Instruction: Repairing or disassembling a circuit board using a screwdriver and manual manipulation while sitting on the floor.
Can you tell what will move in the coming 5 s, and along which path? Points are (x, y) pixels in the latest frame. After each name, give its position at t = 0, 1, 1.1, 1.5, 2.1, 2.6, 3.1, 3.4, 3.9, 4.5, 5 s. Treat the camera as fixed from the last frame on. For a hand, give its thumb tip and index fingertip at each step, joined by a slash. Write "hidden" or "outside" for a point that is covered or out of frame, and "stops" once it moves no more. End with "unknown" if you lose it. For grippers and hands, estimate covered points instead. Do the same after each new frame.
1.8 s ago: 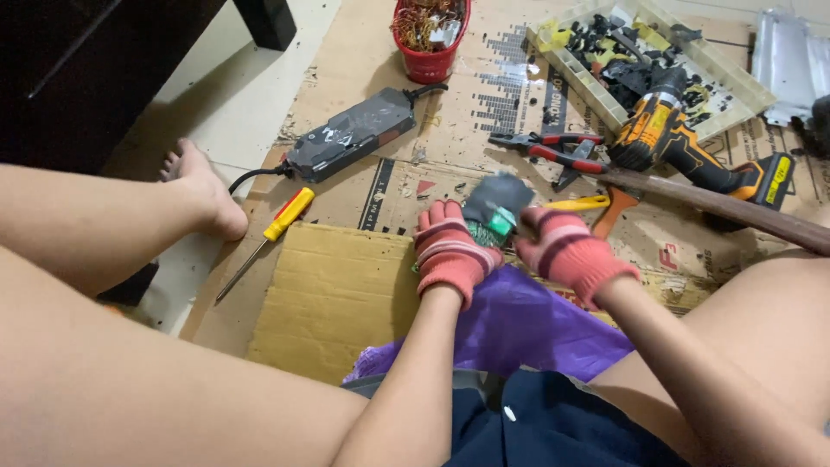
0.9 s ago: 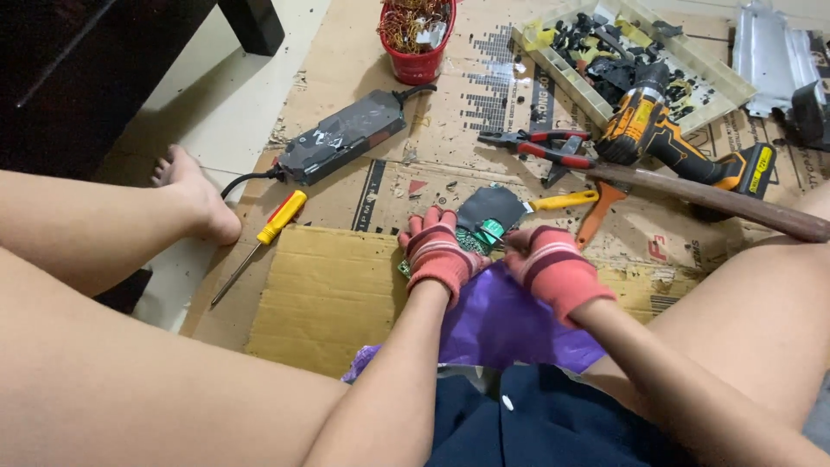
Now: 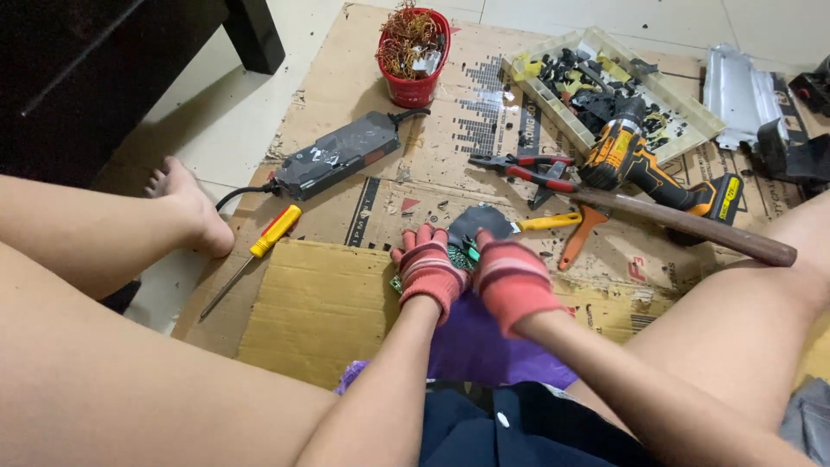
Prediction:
thin metal screwdriver: hidden hidden (645, 89) (496, 265) (493, 259) (491, 251) (485, 255) (474, 244) hidden hidden hidden
right hand: (490, 252)/(494, 225) (639, 160)/(641, 121) (634, 123)/(657, 94) (509, 285)/(488, 269) (512, 275)/(496, 267) (512, 265)/(498, 264) (492, 265)/(490, 265) (478, 272)/(472, 260) (471, 261)/(454, 233) (476, 263)/(450, 239) (499, 183)/(474, 163)

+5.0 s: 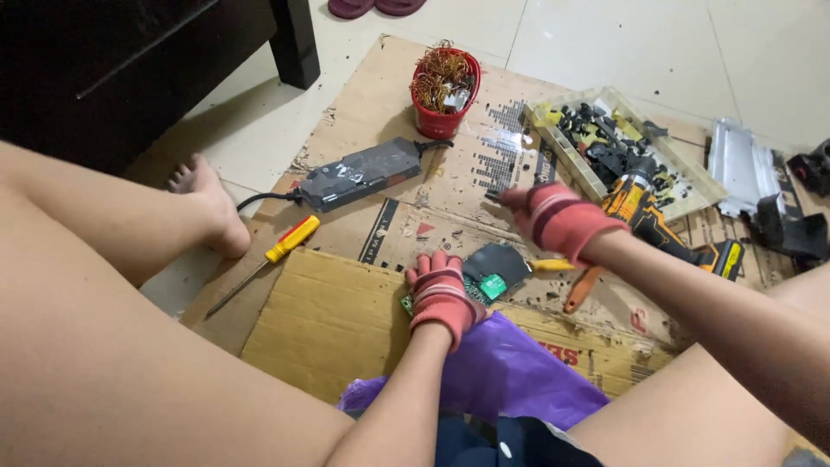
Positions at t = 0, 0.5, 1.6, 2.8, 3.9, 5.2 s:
thin metal screwdriver: hidden (530, 289) (521, 293) (545, 279) (595, 236) (479, 272)
left hand: (481, 302)/(458, 264) (486, 270)/(465, 252) (478, 267)/(471, 247) (475, 236)/(448, 211) (483, 269)/(442, 243) (478, 310)/(444, 279)
right hand: (519, 218)/(496, 196) (521, 307)/(521, 279) (518, 306)/(517, 279) (526, 290)/(522, 282) (576, 242)/(567, 249) (487, 280)/(475, 276)

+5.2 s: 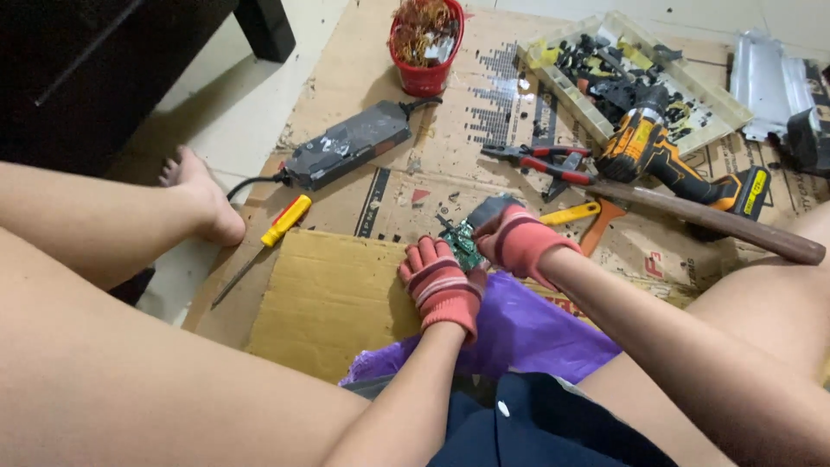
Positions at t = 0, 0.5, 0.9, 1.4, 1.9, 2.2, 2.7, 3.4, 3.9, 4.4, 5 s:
green circuit board with black cover: (463, 246) (459, 247) (463, 250) (461, 250) (462, 249) (456, 268) (462, 251) (465, 248) (480, 244) stops
thin metal screwdriver: (475, 236) (472, 225) (479, 239) (470, 232) (474, 234) (427, 219) (481, 245) (498, 256) (530, 266) (532, 267) (519, 260)
left hand: (477, 275)/(440, 247) (475, 277)/(438, 247) (478, 275)/(437, 247) (480, 273)/(437, 247) (479, 274)/(438, 247) (471, 273)/(433, 245) (475, 272)/(438, 248) (474, 271)/(440, 249) (496, 260)/(457, 218) (497, 257)/(469, 224) (497, 256)/(468, 221)
right hand: (483, 244)/(472, 240) (481, 245)/(472, 243) (488, 252)/(478, 247) (486, 246)/(475, 243) (479, 251)/(481, 241) (438, 231)/(435, 226) (486, 254)/(475, 252) (490, 243)/(491, 238) (530, 284)/(531, 264) (534, 287)/(532, 272) (513, 273)/(514, 259)

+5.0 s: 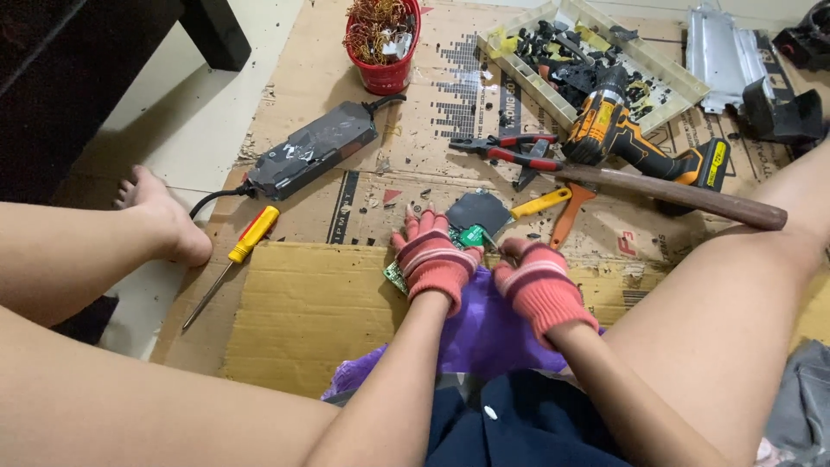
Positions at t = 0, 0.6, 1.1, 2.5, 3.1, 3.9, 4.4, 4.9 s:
thin metal screwdriver: (498, 250) (490, 237) (489, 238) (479, 235) (480, 233) (479, 220) (487, 233) (496, 248)
right hand: (492, 265)/(494, 250) (493, 244)/(493, 235) (486, 249)/(487, 239) (483, 236)/(486, 227) (490, 227)/(493, 217) (488, 214)/(493, 201) (468, 194)/(473, 181) (496, 256)/(497, 236)

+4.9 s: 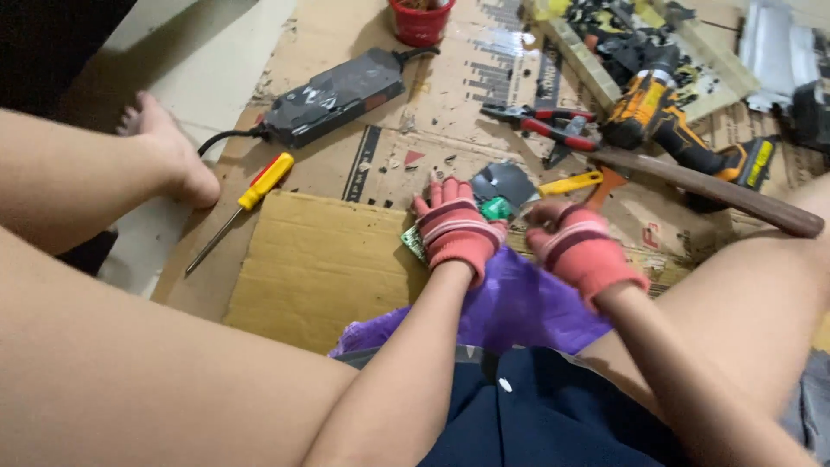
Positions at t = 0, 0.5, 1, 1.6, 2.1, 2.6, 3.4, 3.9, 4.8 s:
thin metal screwdriver: (521, 223) (511, 205) (513, 207) (517, 200) (513, 191) hidden hidden (511, 193) (500, 178)
right hand: (521, 232)/(523, 211) (498, 209)/(502, 196) (509, 213)/(515, 204) (518, 211)/(521, 182) (522, 207)/(513, 187) (547, 183)/(529, 165) (607, 134)/(598, 127) (525, 212)/(514, 189) (512, 207)/(511, 186)

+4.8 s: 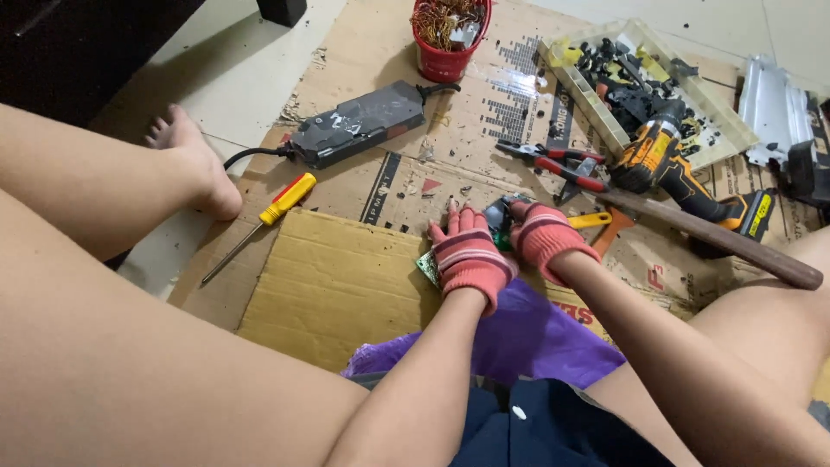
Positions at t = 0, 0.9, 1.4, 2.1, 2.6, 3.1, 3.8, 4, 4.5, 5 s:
green circuit board with black cover: (493, 236) (495, 239) (500, 238) (482, 249) (474, 249) (475, 247) (467, 249) stops
thin metal screwdriver: (511, 211) (673, 174) (616, 192) (549, 212) (554, 213) (550, 214) (546, 217) (545, 215) (545, 213) (536, 214)
left hand: (503, 253)/(479, 215) (514, 252)/(476, 210) (501, 228)/(485, 209) (504, 213)/(503, 201) (502, 212)/(509, 212) (500, 231)/(513, 200) (494, 233)/(496, 208) (495, 233)/(494, 211) (498, 231)/(497, 217) (498, 199)/(495, 196)
right hand: (521, 241)/(521, 220) (673, 184)/(654, 168) (604, 187)/(620, 188) (540, 223)/(536, 212) (542, 227)/(538, 212) (541, 225)/(538, 209) (536, 228)/(534, 209) (535, 229)/(534, 210) (536, 227)/(535, 211) (536, 225)/(530, 203)

